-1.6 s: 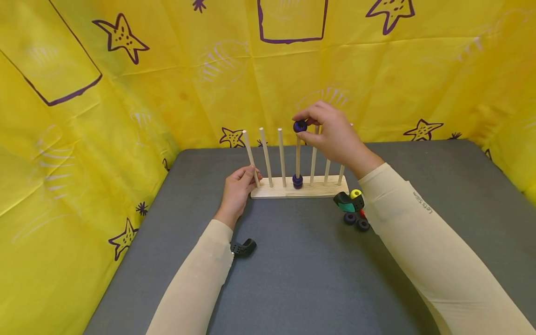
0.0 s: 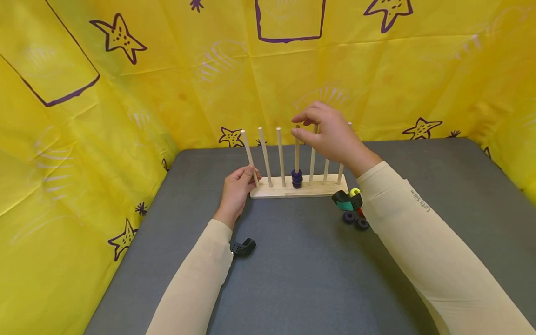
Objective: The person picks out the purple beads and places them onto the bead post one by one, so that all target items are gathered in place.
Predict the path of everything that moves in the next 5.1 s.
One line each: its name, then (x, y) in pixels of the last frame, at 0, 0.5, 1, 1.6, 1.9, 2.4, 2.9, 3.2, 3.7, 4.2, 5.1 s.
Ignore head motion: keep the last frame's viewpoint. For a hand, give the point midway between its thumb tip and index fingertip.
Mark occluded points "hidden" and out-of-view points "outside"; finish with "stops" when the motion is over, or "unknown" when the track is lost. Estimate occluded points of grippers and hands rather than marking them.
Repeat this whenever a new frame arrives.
right hand: (290, 129) (298, 114) (313, 103) (328, 113) (340, 124) (357, 142) (369, 157) (375, 167) (382, 177) (369, 193) (362, 197)

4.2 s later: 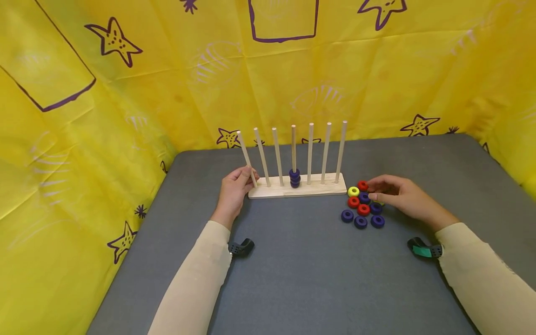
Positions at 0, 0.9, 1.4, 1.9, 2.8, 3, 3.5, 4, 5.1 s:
purple ring bead: (364, 198) (364, 196) (368, 191) (371, 188) (368, 182) (363, 183) (357, 171) (340, 154) (299, 121)
right hand: (367, 191) (361, 195) (364, 191) (366, 189) (361, 185) (357, 186) (351, 175) (335, 158) (293, 125)

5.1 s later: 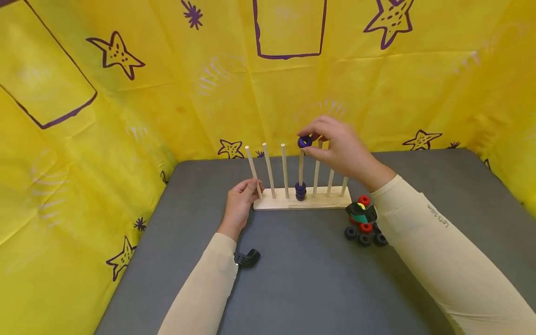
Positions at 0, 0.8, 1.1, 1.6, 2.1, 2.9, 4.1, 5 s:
purple ring bead: (305, 141) (302, 144) (302, 147) (300, 182) stops
right hand: (299, 145) (296, 147) (296, 148) (299, 145) (317, 128) (361, 116) (383, 156) (393, 196)

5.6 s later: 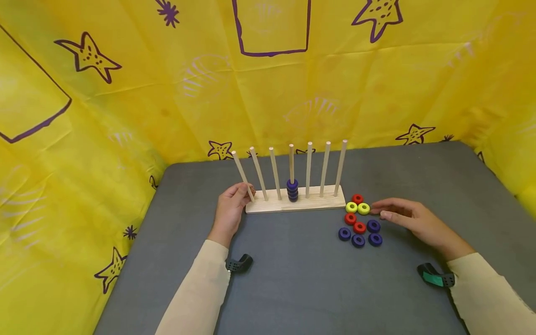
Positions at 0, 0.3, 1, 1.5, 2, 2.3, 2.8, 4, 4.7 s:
purple ring bead: (374, 226) (373, 225) (376, 222) (376, 219) (376, 217) (377, 217) (377, 215) (376, 201) (367, 188)
right hand: (377, 211) (372, 221) (372, 222) (373, 220) (373, 218) (373, 217) (372, 216) (371, 204) (360, 192)

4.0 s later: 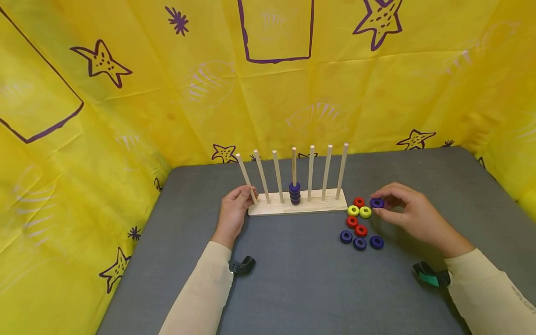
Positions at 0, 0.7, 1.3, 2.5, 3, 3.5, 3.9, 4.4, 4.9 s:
purple ring bead: (377, 203) (367, 190) (355, 182) (324, 155) (311, 147) (301, 147) (297, 147) stops
right hand: (372, 207) (362, 195) (351, 187) (319, 159) (306, 150) (296, 149) (291, 149) stops

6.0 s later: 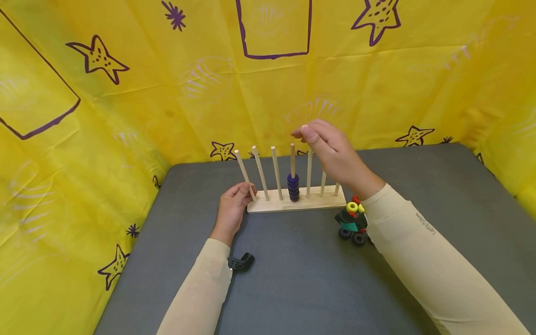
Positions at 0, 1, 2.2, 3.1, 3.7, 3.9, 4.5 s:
right hand: (295, 134) (321, 131) (357, 144) (372, 166) (379, 187) (378, 195) (371, 220)

